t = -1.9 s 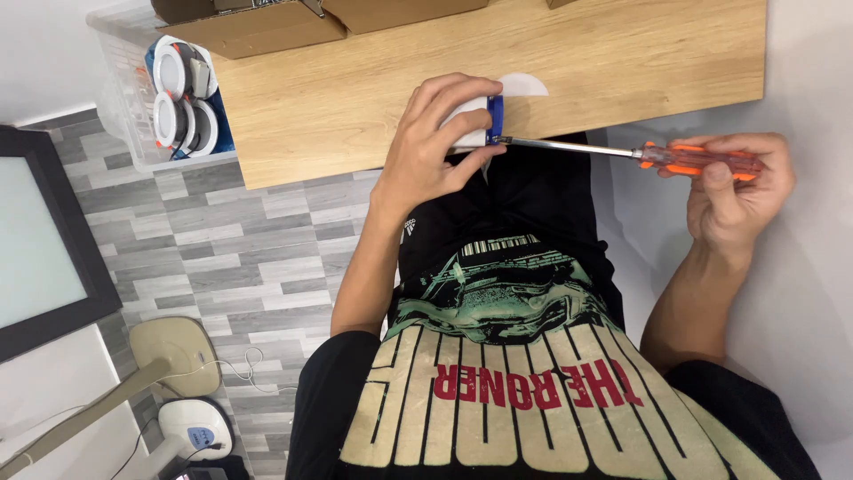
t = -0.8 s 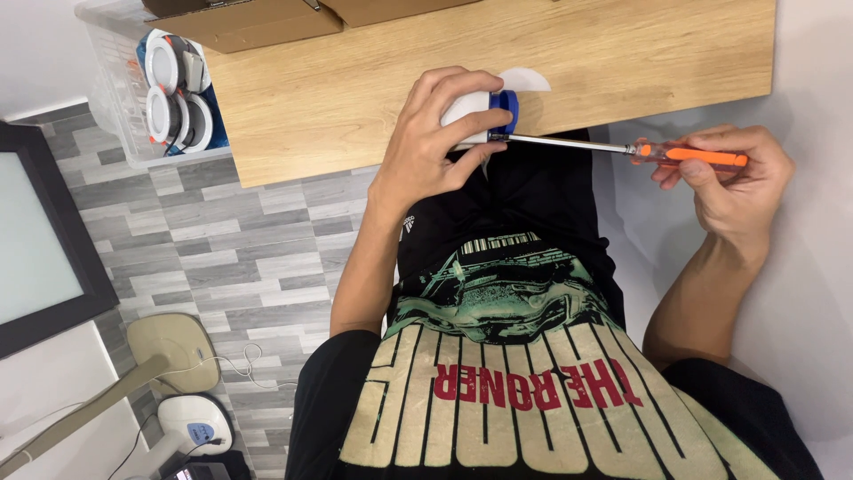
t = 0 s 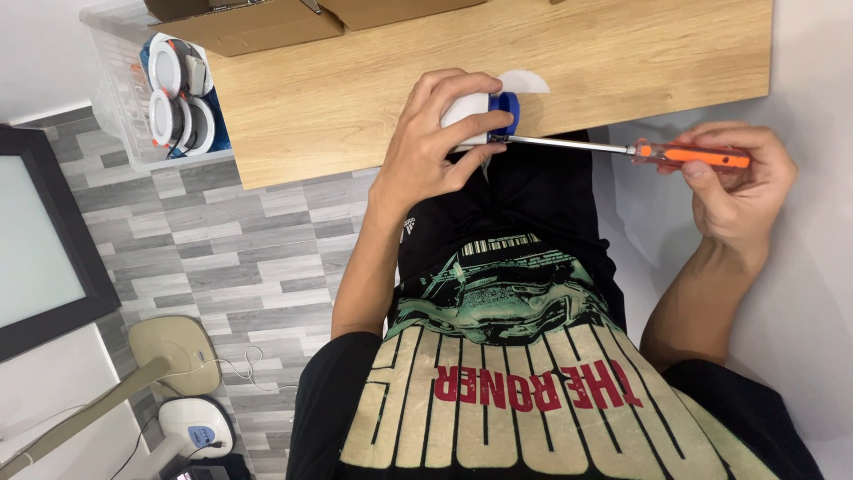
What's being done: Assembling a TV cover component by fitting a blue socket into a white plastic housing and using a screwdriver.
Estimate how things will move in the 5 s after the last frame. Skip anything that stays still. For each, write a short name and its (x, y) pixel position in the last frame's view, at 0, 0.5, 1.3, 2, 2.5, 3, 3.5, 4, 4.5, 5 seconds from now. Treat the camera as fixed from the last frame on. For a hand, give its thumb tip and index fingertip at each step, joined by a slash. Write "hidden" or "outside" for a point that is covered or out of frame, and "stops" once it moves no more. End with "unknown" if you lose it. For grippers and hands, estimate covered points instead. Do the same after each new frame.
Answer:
right hand: (687, 163)/(706, 144) (684, 152)/(688, 144) (679, 165)/(701, 153) (673, 168)/(697, 142) (674, 169)/(699, 152) (683, 166)/(694, 151) (694, 149)/(694, 139) (673, 168)/(712, 139) (687, 160)/(699, 147) (697, 176)/(721, 173)

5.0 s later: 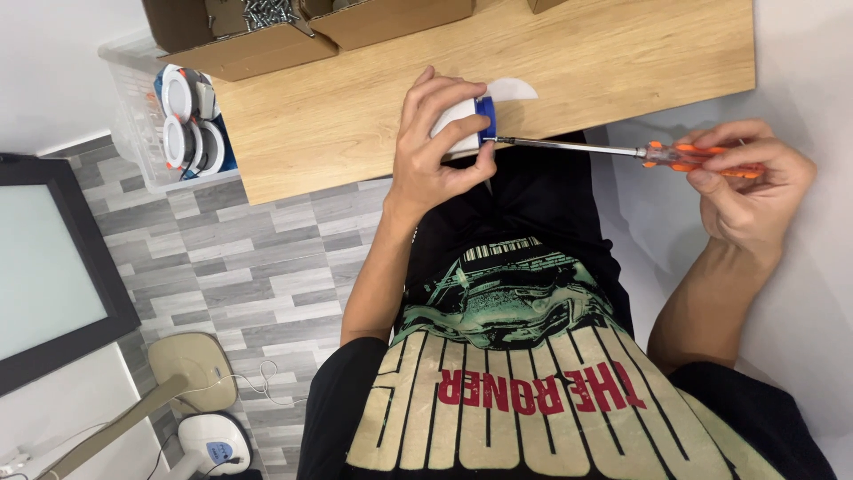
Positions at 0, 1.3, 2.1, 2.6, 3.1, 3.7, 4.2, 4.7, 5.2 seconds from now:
orange-handled screwdriver: (637, 153) (649, 125) (641, 139) (628, 146) (620, 147) (615, 151) stops
left hand: (493, 137)/(487, 127) (448, 114)/(425, 77) (496, 151)/(481, 130) (493, 154)/(485, 133) (494, 152)/(491, 132) stops
right hand: (690, 170)/(713, 165) (722, 144)/(737, 131) (724, 134)/(736, 128) (700, 141)/(718, 130) (708, 126)/(693, 137) (695, 153)/(690, 135) (674, 159)/(695, 145) (679, 140)/(683, 133) (691, 130)/(672, 134)

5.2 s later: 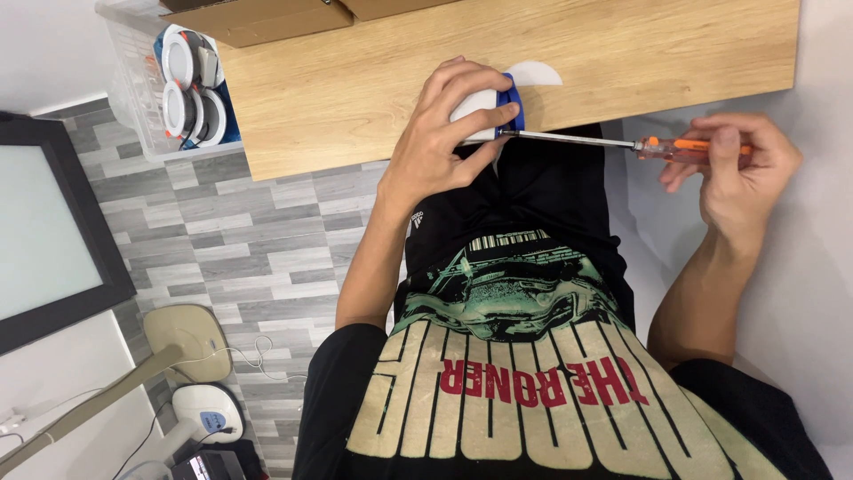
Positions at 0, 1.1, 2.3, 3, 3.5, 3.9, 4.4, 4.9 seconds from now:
orange-handled screwdriver: (636, 144) (637, 139) (643, 146) (666, 130) (678, 114) (684, 76) (638, 65) (617, 46)
blue socket with flip lid and black back: (510, 105) (507, 106) (505, 106) (512, 113) (512, 113) (511, 115) (491, 112) (476, 100)
white plastic housing: (476, 113) (474, 114) (471, 114) (477, 112) (477, 112) (483, 121) (462, 127) (480, 127)
left hand: (510, 130)/(515, 113) (499, 134)/(511, 117) (502, 131)/(508, 117) (452, 93)/(450, 89) outside (528, 178)/(527, 76) (515, 150)/(505, 75) (507, 131)/(494, 53)
right hand: (720, 125)/(699, 128) (681, 156)/(713, 138) (703, 157)/(711, 145) (728, 144)/(734, 140) (737, 130)/(743, 127) (734, 114)/(739, 103) (667, 105)/(675, 91) (648, 86)/(648, 68)

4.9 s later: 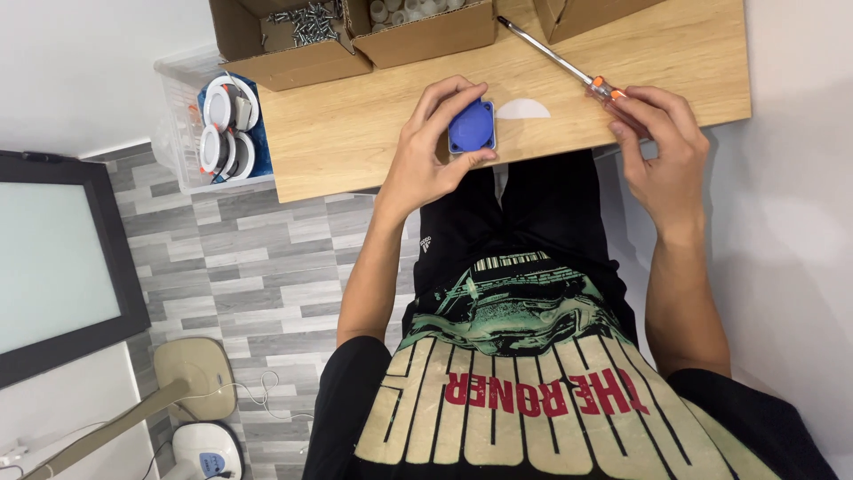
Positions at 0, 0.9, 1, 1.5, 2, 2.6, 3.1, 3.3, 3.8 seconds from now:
orange-handled screwdriver: (586, 80) (601, 76) (601, 76) (601, 76) (601, 76) (580, 91) outside outside outside
blue socket with flip lid and black back: (471, 127) (502, 169) (500, 164) (514, 136) (345, 37) hidden hidden hidden hidden
left hand: (498, 153)/(484, 87) (507, 221)/(503, 154) (507, 212)/(503, 147) (524, 193)/(515, 127) (302, 121)/(310, 20) unknown
right hand: (620, 115)/(617, 99) (522, 145)/(518, 134) (524, 146)/(518, 137) (573, 121)/(557, 125) outside (589, 109)/(585, 89) outside outside outside

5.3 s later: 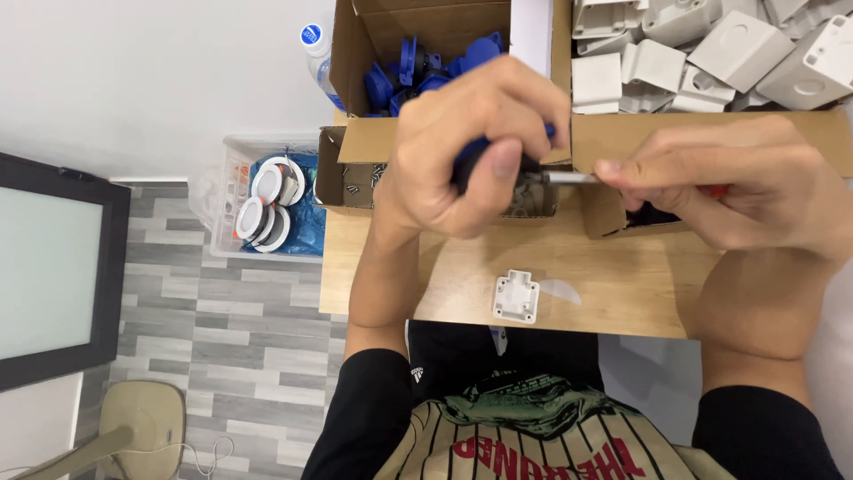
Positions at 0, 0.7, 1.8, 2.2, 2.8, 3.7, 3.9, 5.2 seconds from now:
orange-handled screwdriver: (653, 183) (668, 161) (692, 165) (693, 155) (675, 164) (745, 106) (768, 100) (852, 216)
blue socket with flip lid and black back: (496, 157) (511, 123) (500, 118) (516, 111) (517, 121) (499, 53) (564, 78) (608, 134)
left hand: (515, 139)/(543, 154) (499, 78)/(536, 97) (463, 71)/(504, 89) (494, 45)/(530, 78) (465, 116)/(517, 92) (543, 95)/(505, 7) (570, 99)/(591, 48) (609, 89)/(670, 88)
right hand: (639, 181)/(605, 168) (659, 135)/(606, 154) (666, 126)/(595, 159) (653, 153)/(605, 139) (661, 138)/(598, 156) (723, 98)/(724, 78) (715, 85)/(744, 49) (677, 199)/(674, 99)

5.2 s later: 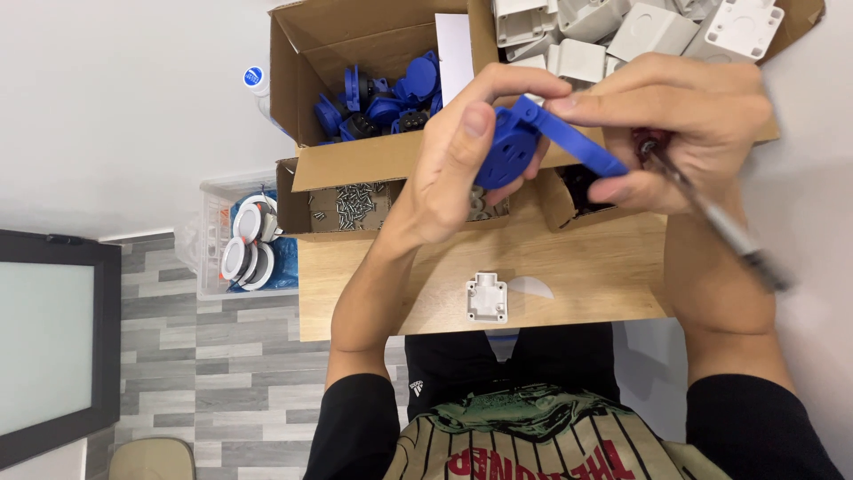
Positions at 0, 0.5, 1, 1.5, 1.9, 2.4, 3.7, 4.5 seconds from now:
orange-handled screwdriver: (693, 197) (695, 163) (606, 185) (697, 165) (697, 179) (695, 216) (735, 173) (741, 169)
blue socket with flip lid and black back: (513, 144) (506, 137) (514, 122) (513, 111) (529, 131) (534, 130) (549, 122) (539, 131)
left hand: (482, 108)/(559, 96) (461, 89)/(553, 89) (506, 125)/(542, 39) (549, 139)/(519, 41) (545, 135)/(527, 65) (534, 175)/(528, 78) (506, 151)/(548, 120) (526, 172)/(536, 89)
right hand: (592, 195)/(573, 104) (591, 159)/(558, 95) (504, 162)/(550, 91) (560, 170)/(574, 55) (564, 125)/(573, 85) (577, 140)/(594, 74) (582, 129)/(601, 77) (592, 140)/(592, 63)

